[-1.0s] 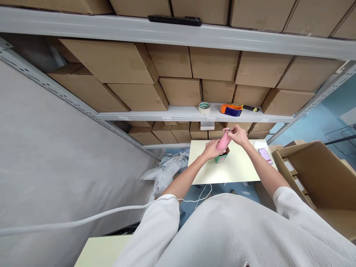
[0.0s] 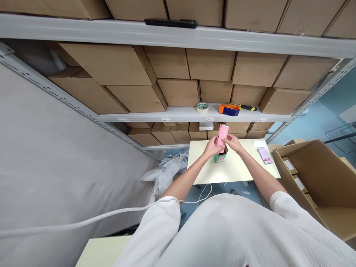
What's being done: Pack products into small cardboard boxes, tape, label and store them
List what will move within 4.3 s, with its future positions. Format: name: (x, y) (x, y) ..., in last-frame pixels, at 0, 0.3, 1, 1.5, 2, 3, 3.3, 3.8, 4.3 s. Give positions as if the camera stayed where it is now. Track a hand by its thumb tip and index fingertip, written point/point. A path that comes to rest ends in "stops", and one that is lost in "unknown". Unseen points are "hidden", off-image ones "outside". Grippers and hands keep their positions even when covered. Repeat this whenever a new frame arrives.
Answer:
left hand: (225, 147)/(220, 137) (224, 147)/(220, 137) (224, 148)/(220, 138) (222, 147)/(219, 138) (220, 139)/(223, 142) (225, 142)/(224, 142) (226, 147)/(222, 138) (224, 144)/(220, 136) (222, 144)/(220, 135)
right hand: (220, 138)/(222, 137) (222, 138)/(222, 137) (220, 139)/(223, 136) (220, 138)/(225, 131) (225, 134)/(228, 128) (225, 135)/(227, 132) (223, 140)/(225, 128) (222, 140)/(224, 131) (226, 135)/(229, 127)

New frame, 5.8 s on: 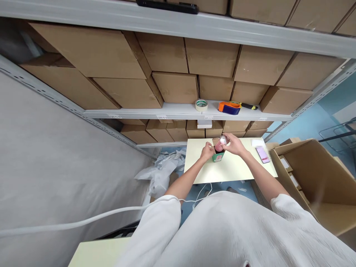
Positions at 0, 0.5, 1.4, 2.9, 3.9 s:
pink tumbler bottle: (221, 144) (219, 147) (218, 152) hidden hidden
right hand: (223, 144)/(221, 135) (220, 149)/(217, 139) (224, 147)/(223, 144) (222, 155)/(221, 150) (216, 154)/(214, 149)

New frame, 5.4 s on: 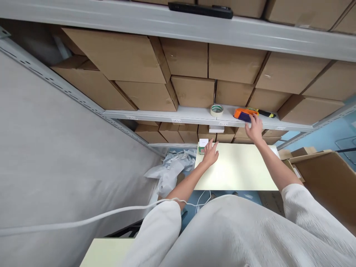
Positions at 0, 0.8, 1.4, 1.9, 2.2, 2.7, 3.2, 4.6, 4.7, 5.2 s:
orange and blue tape dispenser: (245, 115) (250, 126) (261, 156) (264, 164) (262, 165) (262, 163) (266, 163) stops
left hand: (217, 152)/(218, 143) (235, 158)/(238, 151) (249, 163)/(253, 160) (253, 168)/(256, 165) (253, 170)/(257, 167) (253, 172)/(256, 169) (250, 179)/(253, 175) outside outside outside
right hand: (246, 124)/(247, 116) (255, 133)/(254, 129) (267, 162)/(264, 160) (270, 170)/(266, 168) (268, 169)/(265, 168) (267, 168)/(264, 164) (264, 173)/(261, 168) (226, 249)/(219, 249) (222, 266)/outside outside

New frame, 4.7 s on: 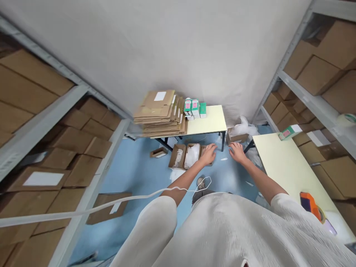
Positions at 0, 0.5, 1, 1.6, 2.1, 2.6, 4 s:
brown cardboard carton with white label: (156, 103) (156, 103) (154, 106) (158, 106) (157, 107) (157, 110) (225, 129)
left hand: (214, 153)/(218, 147) (175, 142)/(179, 136) (147, 128)/(151, 121) (148, 122)/(150, 115) (148, 121)/(153, 118) (147, 125)/(151, 122) (216, 135)/(224, 135)
right hand: (230, 149)/(228, 147) (189, 135)/(187, 132) (159, 125)/(159, 120) (156, 123)/(157, 113) (156, 122)/(156, 115) (156, 126)/(157, 119) (224, 141)/(224, 135)

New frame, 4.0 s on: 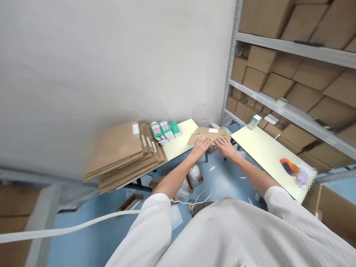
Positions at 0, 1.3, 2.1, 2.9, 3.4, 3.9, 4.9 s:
brown cardboard carton with white label: (209, 136) (262, 140) (260, 144) (255, 144) (252, 143) (253, 145) (259, 145)
left hand: (206, 145)/(213, 142) (253, 142)/(258, 143) (255, 146)/(259, 147) (247, 146)/(253, 146) (243, 145)/(249, 144) (243, 147)/(248, 145) (247, 145)/(251, 143)
right hand: (216, 146)/(213, 141) (262, 147)/(262, 147) (267, 148)/(265, 145) (259, 150)/(262, 147) (254, 149)/(256, 150) (252, 151)/(258, 149) (258, 151)/(264, 150)

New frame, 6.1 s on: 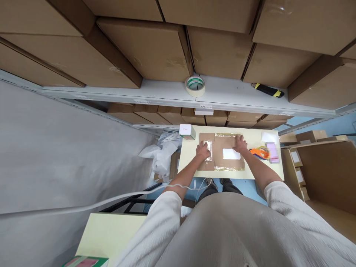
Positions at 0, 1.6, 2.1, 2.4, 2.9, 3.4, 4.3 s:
brown cardboard carton with white label: (221, 152) (229, 156) (229, 156) (228, 154) (228, 157) (227, 155) (222, 159)
left hand: (208, 151)/(207, 144) (208, 144)/(202, 138) unknown
right hand: (234, 148)/(237, 135) (257, 146)/(251, 144) (249, 150)/(245, 152) (250, 150)/(245, 151) (249, 155)/(252, 141) (242, 155)/(245, 141) (237, 159)/(238, 146)

